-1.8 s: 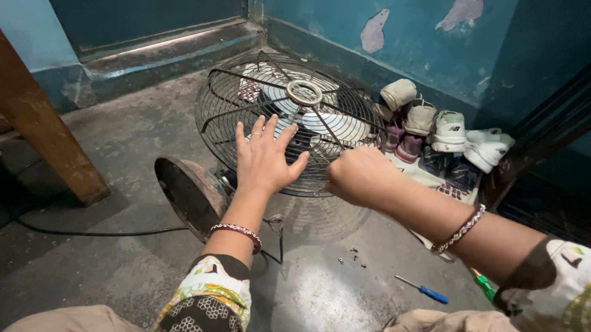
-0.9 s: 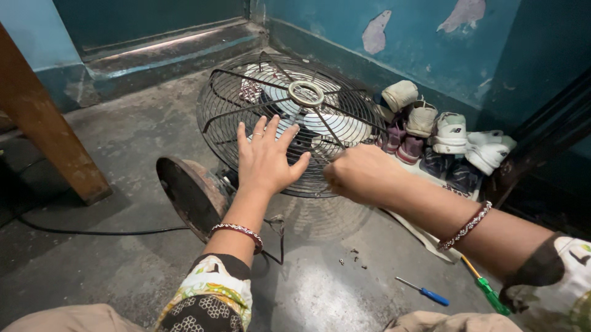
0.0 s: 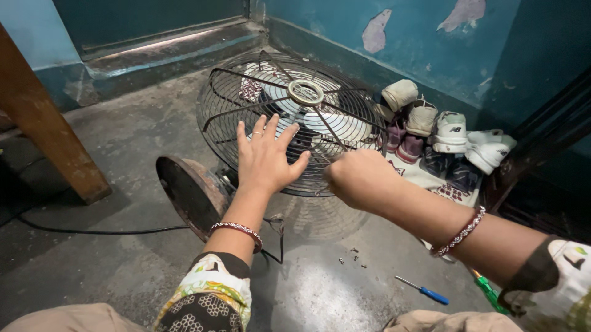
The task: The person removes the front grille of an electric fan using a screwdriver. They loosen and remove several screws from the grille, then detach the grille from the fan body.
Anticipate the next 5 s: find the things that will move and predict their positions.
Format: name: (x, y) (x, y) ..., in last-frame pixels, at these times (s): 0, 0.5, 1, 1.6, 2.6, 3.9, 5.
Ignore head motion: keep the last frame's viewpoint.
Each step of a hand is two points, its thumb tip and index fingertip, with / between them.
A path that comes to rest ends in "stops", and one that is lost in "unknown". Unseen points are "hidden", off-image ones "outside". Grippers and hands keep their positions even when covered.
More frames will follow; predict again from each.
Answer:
right hand: (335, 184)/(342, 183) (331, 180)/(331, 178) (336, 183)/(354, 180) (333, 188)/(339, 185) (327, 189)/(351, 183) (338, 183)/(348, 180) (332, 191)/(354, 185)

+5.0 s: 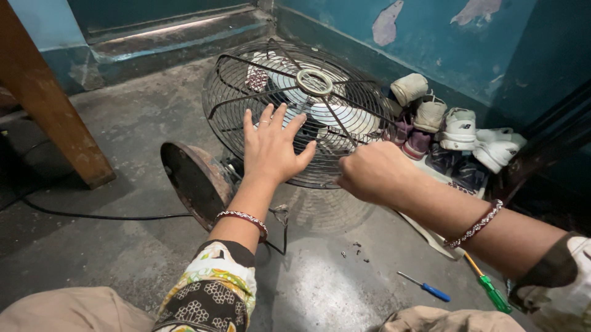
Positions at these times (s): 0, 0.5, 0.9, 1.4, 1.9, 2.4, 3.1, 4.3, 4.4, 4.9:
small yellow screwdriver: hidden hidden hidden hidden hidden hidden (342, 155) (341, 167) (341, 168) (336, 163)
left hand: (311, 143)/(301, 114) (312, 142)/(300, 114) (311, 143)/(300, 114) (310, 143)/(299, 115) (319, 185)/(318, 157) (325, 181)/(323, 176) (318, 178)/(322, 159) (316, 173)/(323, 160) (315, 173)/(323, 160) (311, 171)/(324, 159)
right hand: (338, 184)/(360, 179) (337, 179)/(346, 165) (340, 184)/(363, 176) (344, 172)/(343, 170) (341, 165)/(336, 163) (328, 168)/(343, 150) (341, 165)/(343, 158) (337, 180)/(348, 171) stops

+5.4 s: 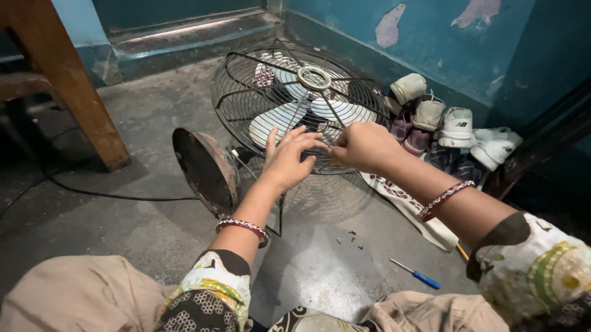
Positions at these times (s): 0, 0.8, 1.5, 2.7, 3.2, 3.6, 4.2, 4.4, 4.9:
left hand: (313, 160)/(325, 152) (316, 169)/(321, 161) (319, 171)/(322, 166) stops
right hand: (332, 154)/(342, 155) (330, 163)/(334, 158) (341, 157)/(347, 150) (332, 148)/(338, 143) (337, 152)/(330, 137) (339, 150)/(336, 147) (341, 152)/(332, 154) (342, 159)/(337, 157) (338, 149)/(335, 145)

